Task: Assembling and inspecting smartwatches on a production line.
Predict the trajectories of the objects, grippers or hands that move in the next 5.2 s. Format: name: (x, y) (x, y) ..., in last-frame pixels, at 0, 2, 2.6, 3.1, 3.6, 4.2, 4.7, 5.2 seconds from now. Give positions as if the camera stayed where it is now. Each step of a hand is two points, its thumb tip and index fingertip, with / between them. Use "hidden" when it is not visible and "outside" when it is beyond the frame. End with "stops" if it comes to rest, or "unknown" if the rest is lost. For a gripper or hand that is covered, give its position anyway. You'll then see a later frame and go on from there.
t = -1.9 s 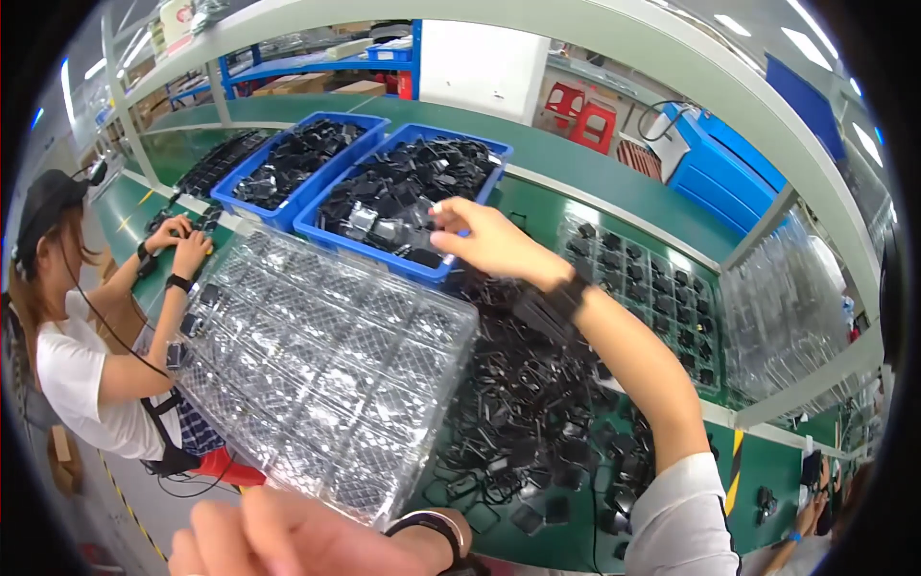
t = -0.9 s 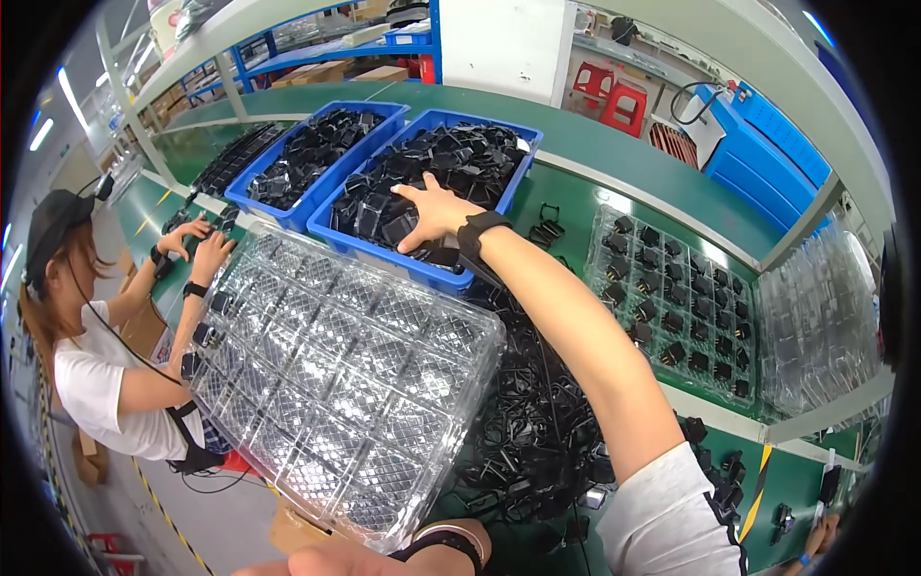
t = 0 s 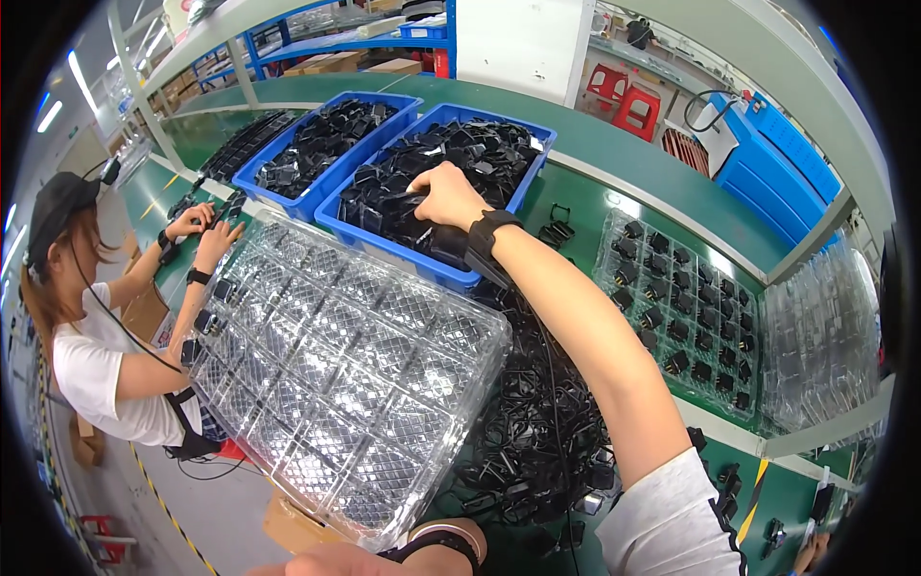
handful of dark screen covers: (413, 210) (605, 420) stops
right hand: (419, 214)/(410, 187) (670, 435)/(668, 411) outside/(611, 564) (605, 529)/(605, 517) (583, 511)/(584, 501) (606, 572)/(611, 562) (612, 556)/(617, 546) outside

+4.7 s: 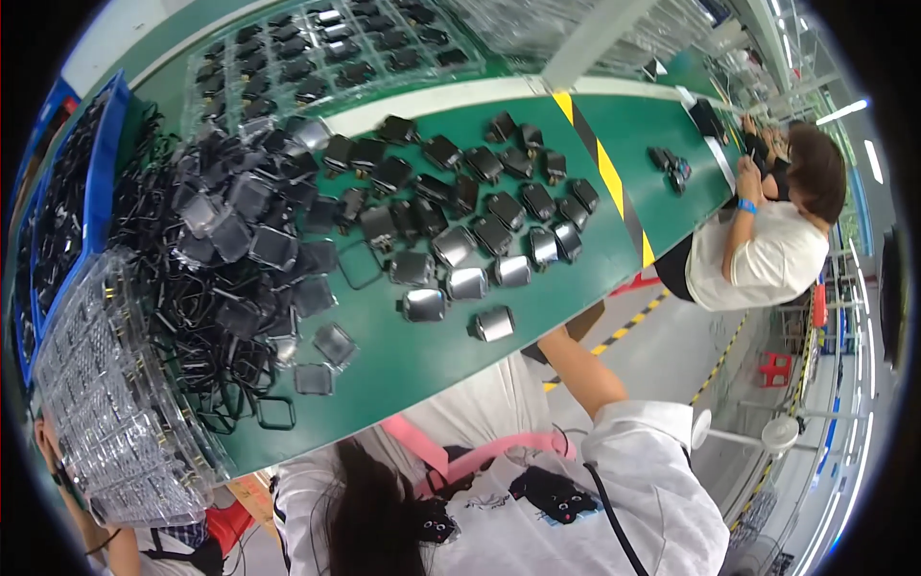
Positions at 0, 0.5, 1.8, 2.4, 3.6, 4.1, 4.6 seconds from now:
black smartwatch body: (492, 324) (492, 324) (344, 322) (356, 350) (274, 357) (281, 348) (285, 346)
dark glass screen cover: hidden hidden hidden hidden (454, 485) (479, 492) (518, 477)
left hand: (337, 397)/(336, 391) (341, 459)/(342, 446) (313, 343)/(308, 310) (336, 379)/(313, 338) (263, 391)/(239, 352) (272, 370)/(245, 343) (276, 367)/(247, 343)
right hand: (502, 306)/(497, 293) (558, 390)/(546, 367) (368, 335)/(346, 316) (369, 339)/(338, 302) (485, 490)/(464, 488) (513, 476)/(510, 464) (540, 461)/(555, 459)

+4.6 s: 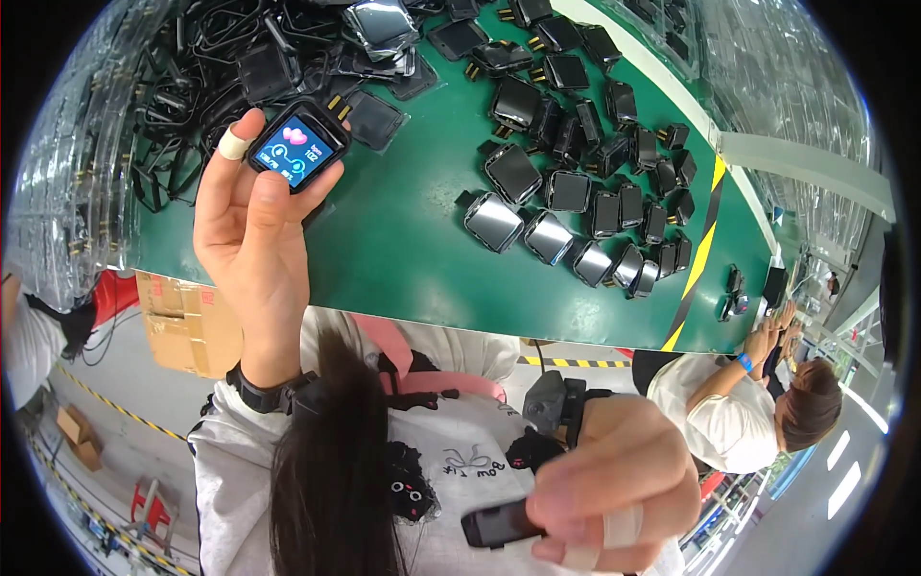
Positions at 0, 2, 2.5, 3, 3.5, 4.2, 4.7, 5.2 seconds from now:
black smartwatch body: (298, 147) (492, 314) (397, 201) (422, 175) stops
dark glass screen cover: (504, 524) (498, 311) hidden hidden hidden hidden hidden hidden
black smartwatch body: (548, 238) (548, 238) (544, 238) (331, 214) (273, 161) (436, 254) (431, 307) (258, 177)
black plastic bezel frame: hidden hidden hidden hidden (376, 23) (426, 259) (432, 304) hidden
left hand: (266, 165)/(252, 112) (484, 313)/(488, 287) (411, 202)/(409, 169) (321, 233)/(361, 168) (266, 183)/(274, 117) (376, 231)/(454, 211) (416, 324)/(443, 281) (231, 205)/(237, 147)
right hand: (539, 519)/(565, 533) (491, 333)/(524, 300) (509, 269)/(545, 223) (409, 147)/(426, 83) (397, 39)/(401, 15) (476, 311)/(482, 307) (462, 318)/(476, 281) (433, 113)/(437, 80)

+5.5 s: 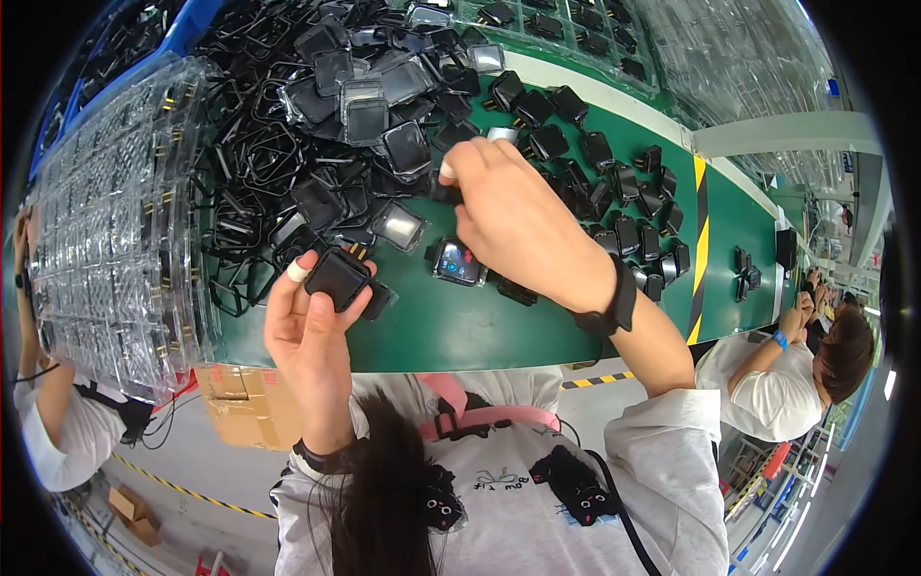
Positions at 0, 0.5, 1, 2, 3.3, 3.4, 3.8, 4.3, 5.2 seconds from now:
black smartwatch body: (338, 278) (369, 250) (479, 277) (524, 311) (456, 314) stops
dark glass screen cover: (449, 184) (460, 218) (521, 320) (517, 309) hidden hidden hidden hidden hidden
black smartwatch body: hidden hidden hidden hidden (506, 262) (434, 312) (305, 296) (369, 267) (361, 283)
glossy screen cover with black rim: hidden hidden hidden hidden hidden hidden (397, 231) (445, 253) (454, 255)
left hand: (316, 294)/(308, 250) (367, 275)/(342, 222) (473, 329)/(430, 224) (517, 334)/(518, 263) (434, 306)/(421, 265) (414, 320)/(412, 266) (292, 314)/(280, 279) (363, 292)/(345, 246) (357, 303)/(335, 261)
right hand: (469, 213)/(462, 176) (479, 243)/(467, 186) (540, 375)/(557, 352) (530, 318)/(545, 278) (506, 274)/(507, 222) (466, 291)/(457, 238) (391, 217)/(380, 197) (483, 252)/(484, 228) (452, 130)/(450, 110)

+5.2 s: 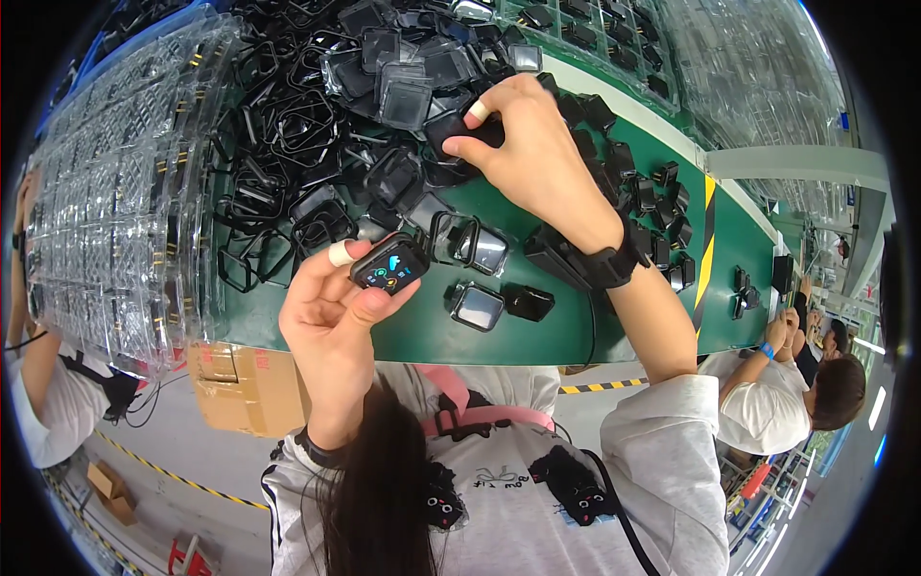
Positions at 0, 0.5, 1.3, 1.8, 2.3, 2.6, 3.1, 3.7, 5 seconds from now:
black smartwatch body: (389, 266) (431, 267) (502, 281) (502, 290) (494, 310) (417, 329) (436, 318) stops
dark glass screen cover: (450, 134) (535, 278) (503, 278) (500, 285) (490, 305) hidden hidden hidden hidden
black smartwatch body: hidden (545, 182) (545, 182) (545, 182) (545, 182) (548, 183) (418, 274) (429, 281) (464, 268)
left hand: (384, 286)/(362, 242) (413, 287)/(390, 233) (498, 316)/(477, 244) (488, 306)/(475, 268) (480, 323)/(462, 302) (412, 315)/(399, 293) (398, 286)/(403, 223) (421, 302)/(405, 238) (465, 304)/(446, 217)
right hand: (488, 125)/(490, 105) (548, 283)/(563, 301) (505, 278)/(513, 249) (499, 310)/(514, 275) (481, 339)/(489, 295) (541, 244)/(540, 205) (486, 238)/(464, 213) (463, 284)/(449, 259) (498, 266)/(490, 224)

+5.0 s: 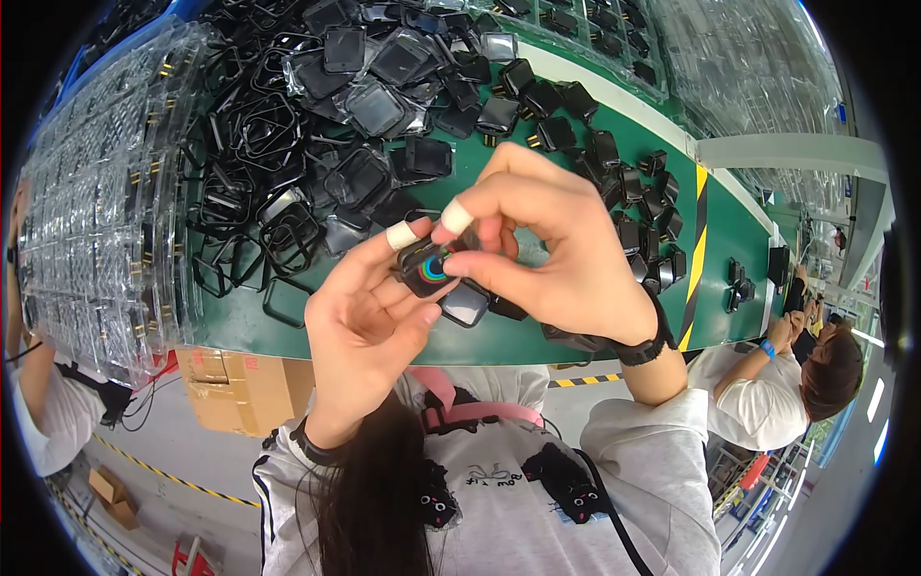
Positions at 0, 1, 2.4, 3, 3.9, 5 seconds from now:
black smartwatch body: (429, 268) (453, 315) (508, 275) stops
black smartwatch body: (543, 187) (543, 187) (410, 240) (404, 247) (380, 252) (498, 268)
black plastic bezel frame: hidden hidden (418, 157) (425, 254) hidden hidden
dark glass screen cover: (427, 157) (427, 157) (427, 157) (427, 157) (425, 158) (539, 322)
left hand: (434, 304)/(411, 214) (453, 332)/(435, 299) (392, 245)/(389, 187) (418, 294)/(368, 205) (380, 274)/(353, 220) (480, 296)/(470, 232)
right hand: (466, 265)/(455, 221) (462, 335)/(480, 299) (469, 236)/(439, 182) (463, 274)/(444, 237) (444, 154)/(429, 132) (564, 323)/(590, 330)

